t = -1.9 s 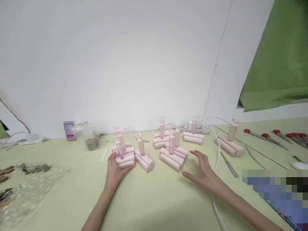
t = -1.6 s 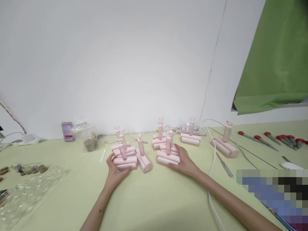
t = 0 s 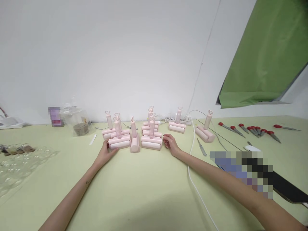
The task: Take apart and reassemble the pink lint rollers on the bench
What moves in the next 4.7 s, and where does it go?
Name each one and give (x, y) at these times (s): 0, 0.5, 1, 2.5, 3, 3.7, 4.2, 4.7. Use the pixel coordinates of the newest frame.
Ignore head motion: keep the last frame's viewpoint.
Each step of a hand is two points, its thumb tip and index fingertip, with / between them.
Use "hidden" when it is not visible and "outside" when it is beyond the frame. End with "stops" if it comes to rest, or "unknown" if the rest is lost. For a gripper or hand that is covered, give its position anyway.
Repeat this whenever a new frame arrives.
pink lint roller (frame): (120, 141) (119, 142) (117, 145) (126, 174) (131, 174) (142, 162) (146, 161) (148, 161)
metal tweezers: (202, 148) (203, 141) (204, 135) (166, 191) (176, 162) (185, 135) (154, 156) (167, 152)
white adhesive roll: hidden hidden hidden hidden hidden (146, 167) (147, 167) (140, 158)
clear pink handle sleeve: (118, 130) (117, 130) (116, 135) (155, 183) (150, 170) (143, 154) (151, 151) (169, 154)
pink handle insert with loop: hidden hidden hidden (167, 187) (172, 160) (177, 138) (176, 132) (176, 132)
left hand: (118, 148)/(112, 140) (118, 148)/(112, 142) (116, 152)/(111, 146) (152, 187)/(151, 186) (154, 193)/(146, 197) (139, 173)/(139, 152) (144, 172)/(141, 155) (132, 149)/(149, 158)
right hand: (163, 135)/(162, 134) (188, 139)/(187, 136) (200, 137)/(200, 135) (157, 190)/(159, 182) unknown

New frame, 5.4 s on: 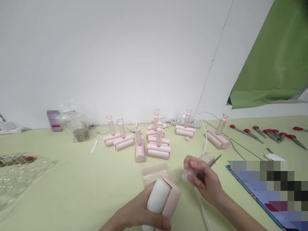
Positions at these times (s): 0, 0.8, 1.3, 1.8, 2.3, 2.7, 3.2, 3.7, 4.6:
pink lint roller (frame): (170, 201) (149, 168) (153, 173) (168, 148) (175, 173) (181, 155) (182, 148) stops
metal tweezers: (210, 165) (167, 178) (174, 195) (179, 166) (186, 155) (200, 144) (189, 156) (170, 167) (177, 167)
white adhesive roll: (156, 200) (141, 178) (146, 181) (163, 159) (169, 166) (152, 157) (152, 161) (150, 163) (149, 165)
clear pink handle sleeve: (193, 173) (173, 136) stops
round pink end cap: hidden hidden hidden hidden (170, 154) (152, 146) (157, 153) (155, 156) (159, 157)
left hand: (168, 230)/(167, 188) (147, 178)/(143, 165) (147, 183)/(148, 171) (164, 162)/(158, 153) (177, 173)/(169, 162) (162, 158)/(151, 153) (155, 165)/(153, 150) (150, 169)/(152, 151) (147, 172)/(153, 157)
right hand: (190, 159)/(189, 169) (170, 181)/(165, 190) (169, 184)/(169, 207) (178, 164)/(181, 179) (177, 158)/(178, 164) (189, 145)/(190, 152) (184, 154)/(181, 151) (174, 169)/(168, 168) (176, 164)/(172, 166)

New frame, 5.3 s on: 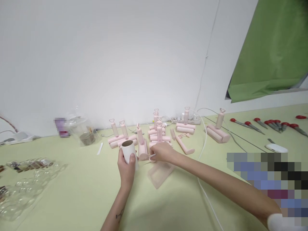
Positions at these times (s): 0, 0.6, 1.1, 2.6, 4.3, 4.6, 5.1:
pink lint roller (frame): (143, 150) (143, 150) (143, 150) (143, 150) (149, 180) (152, 180) (152, 167)
metal tweezers: (153, 156) (165, 158) (176, 126) hidden (194, 151) (188, 125) (191, 132)
white adhesive roll: (129, 155) (139, 160) (159, 160) (110, 159) stops
white adhesive roll: hidden hidden hidden hidden hidden (150, 186) (155, 172)
clear pink handle sleeve: (140, 136) (140, 136) (140, 136) (140, 136) hidden (143, 160) (151, 157)
pink handle insert with loop: hidden hidden hidden hidden (197, 174) (182, 125) hidden
round pink end cap: (163, 160) (164, 166) hidden hidden hidden hidden hidden
left hand: (132, 152)/(130, 148) (144, 154)/(143, 151) (164, 165)/(158, 152) (133, 152)/(128, 142) (170, 194)/(161, 195) (151, 158)/(148, 163) (152, 181)/(145, 153)
right hand: (153, 158)/(154, 156) (167, 158)/(168, 161) (174, 129)/(171, 130) unknown

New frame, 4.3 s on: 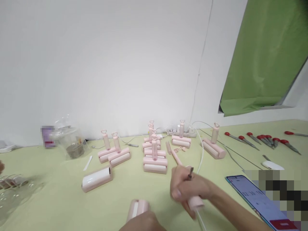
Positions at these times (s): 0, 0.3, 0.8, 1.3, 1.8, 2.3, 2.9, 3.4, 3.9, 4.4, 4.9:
pink lint roller (frame): (139, 209) (142, 211) (143, 191) (143, 187) (150, 194) (148, 178) (148, 200) (155, 192) (154, 192) (156, 189) (169, 213)
metal tweezers: (191, 174) (183, 140) (187, 147) (179, 149) (183, 149) (163, 185) (178, 182) (168, 210) (176, 215) (167, 203) (170, 189)
white adhesive roll: hidden (140, 218) (148, 196) (144, 195) (152, 202) (146, 201) (139, 201) (148, 202) (146, 203) (148, 202) (157, 220)
translucent pink roller cover: hidden hidden (147, 199) (144, 199) (152, 206) (147, 194) (142, 186) stops
clear pink handle sleeve: hidden (134, 182) (144, 177) (174, 152) (175, 156) (177, 162) stops
pink handle insert with loop: (195, 202) (178, 139) hidden hidden hidden (203, 164) stops
left hand: (164, 228)/(154, 229) (144, 179)/(139, 185) (144, 209)/(137, 171) (137, 196)/(133, 177) (146, 207)/(139, 181) (142, 202)/(132, 175) (149, 192)/(143, 182) (153, 206)/(151, 191) (149, 205)/(149, 187) (157, 202)/(152, 193) (168, 212)/(162, 198)
right hand: (166, 195)/(187, 206) (177, 140)/(183, 144) (181, 151)/(187, 151) (164, 150)/(166, 149) (176, 151)/(180, 153) (152, 182)/(149, 172) (174, 183)/(175, 193) (164, 203)/(166, 226) (166, 201)/(175, 226) (163, 198)/(170, 222) (163, 201)/(164, 196)

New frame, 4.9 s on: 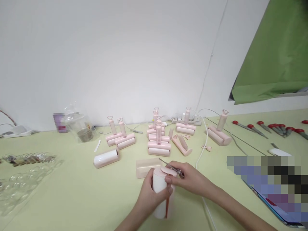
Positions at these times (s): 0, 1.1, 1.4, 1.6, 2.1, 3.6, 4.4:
pink lint roller (frame): (170, 187) (177, 147) stops
metal tweezers: (172, 168) (165, 171) (167, 172) (167, 172) (167, 171) (147, 175) (153, 159)
white adhesive roll: (160, 191) (143, 170) (143, 170) (144, 170) (143, 170) hidden (130, 152)
round pink end cap: (160, 173) (147, 162) (147, 162) (148, 164) (147, 163) (135, 191) (135, 191)
left hand: (169, 186)/(165, 175) (152, 170)/(146, 163) stops
right hand: (166, 178)/(167, 173) (166, 171)/(160, 171) (167, 173)/(160, 172) (168, 171)/(162, 174) (168, 171)/(164, 177) (147, 175)/(145, 175) (148, 159)/(145, 164)

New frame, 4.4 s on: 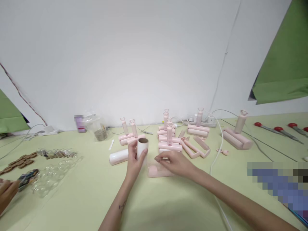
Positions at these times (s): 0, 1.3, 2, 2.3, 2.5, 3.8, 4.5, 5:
pink lint roller: (170, 148) (167, 168) (163, 164) (160, 162) (156, 162) (163, 165) (161, 181) (165, 189)
metal tweezers: (164, 159) (194, 166) (196, 171) (212, 159) (206, 141) (189, 178) (206, 191) (212, 148)
white adhesive roll: (142, 151) (118, 162) stops
translucent pink roller cover: hidden hidden hidden hidden hidden (159, 163) (148, 156) (148, 156)
left hand: (145, 149)/(140, 142) (165, 178)/(164, 158) (163, 173)/(166, 161) (158, 170)/(162, 161) (155, 165)/(155, 156) (163, 177)/(160, 157) (160, 165)/(168, 168) (169, 184)/(169, 182)
right hand: (159, 159)/(156, 163) (182, 165)/(181, 164) (188, 166)/(194, 177) (197, 150)/(197, 165) (196, 138)/(196, 140) (182, 174)/(174, 172) (189, 186)/(180, 167) (199, 145)/(200, 143)

